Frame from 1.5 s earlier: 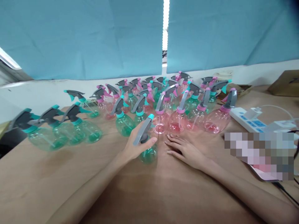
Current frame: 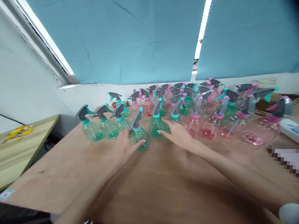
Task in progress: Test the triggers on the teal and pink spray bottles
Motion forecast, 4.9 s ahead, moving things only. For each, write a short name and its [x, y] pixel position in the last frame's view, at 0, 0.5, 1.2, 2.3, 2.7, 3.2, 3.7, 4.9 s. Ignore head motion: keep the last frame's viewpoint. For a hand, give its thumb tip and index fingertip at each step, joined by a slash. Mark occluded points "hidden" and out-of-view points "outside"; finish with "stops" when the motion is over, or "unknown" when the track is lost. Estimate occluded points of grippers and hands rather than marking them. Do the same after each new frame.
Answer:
teal spray bottle: [139, 133] [139, 123] [139, 121] [141, 120] stops
teal spray bottle: [156, 119] [156, 118] [157, 120] [184, 153] [190, 151] stops
left hand: [144, 140]/[135, 132] [143, 131]/[134, 121] [142, 128]/[134, 118] [196, 145]/[196, 135] [196, 142]/[199, 133] [199, 143]/[198, 140] [196, 142]/[198, 141] [198, 144]/[198, 141]
right hand: [160, 131]/[161, 120] [152, 124]/[159, 114] [153, 127]/[159, 118] [175, 167]/[181, 146] [199, 165]/[194, 148] [201, 163]/[194, 145] [203, 164]/[196, 145] [204, 164]/[197, 146]

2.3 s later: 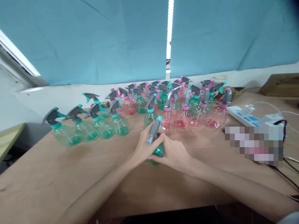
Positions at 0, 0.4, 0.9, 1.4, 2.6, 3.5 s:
left hand: [163, 134]/[164, 126] [164, 133]/[167, 125] [166, 133]/[166, 130] [164, 132]/[166, 131] [165, 134]/[166, 132] [165, 134]/[166, 134]
right hand: [148, 156]/[155, 138] [171, 152]/[168, 139] [174, 151]/[169, 136] [175, 151]/[170, 137] stops

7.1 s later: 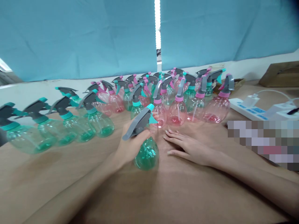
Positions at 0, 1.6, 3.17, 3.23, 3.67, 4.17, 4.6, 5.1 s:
left hand: [151, 130]/[149, 133] [152, 130]/[150, 128] [159, 138]/[161, 124] [159, 137]/[161, 126] [160, 138]/[158, 134] unknown

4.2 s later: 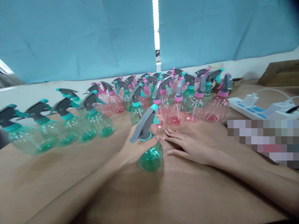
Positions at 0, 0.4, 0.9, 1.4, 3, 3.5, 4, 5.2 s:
teal spray bottle: [148, 141] [149, 141] [149, 141] [149, 141] hidden [147, 142] [119, 140] [118, 120]
right hand: [170, 154]/[163, 137] [170, 155]/[163, 136] [169, 155]/[163, 136] [170, 154]/[162, 136] [170, 154]/[163, 136] [169, 154]/[163, 136] [160, 138]/[156, 135] [134, 118]/[141, 112]

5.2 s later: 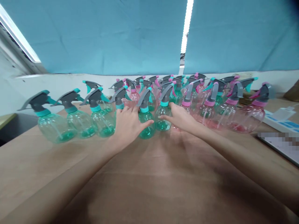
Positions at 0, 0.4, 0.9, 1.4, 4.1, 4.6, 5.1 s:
teal spray bottle: [145, 116] [144, 113] [144, 111] [145, 112] [158, 107] stops
teal spray bottle: [164, 110] [164, 109] [164, 111] [167, 116] [189, 140] [189, 138] hidden
left hand: [153, 120]/[140, 112] [150, 117]/[140, 110] [149, 114]/[139, 105] [155, 126]/[150, 114] [195, 132]/[193, 133] [192, 130]/[193, 131] unknown
right hand: [160, 116]/[166, 111] [160, 118]/[166, 111] [161, 120]/[166, 113] [164, 125]/[170, 119] [196, 149]/[185, 140] stops

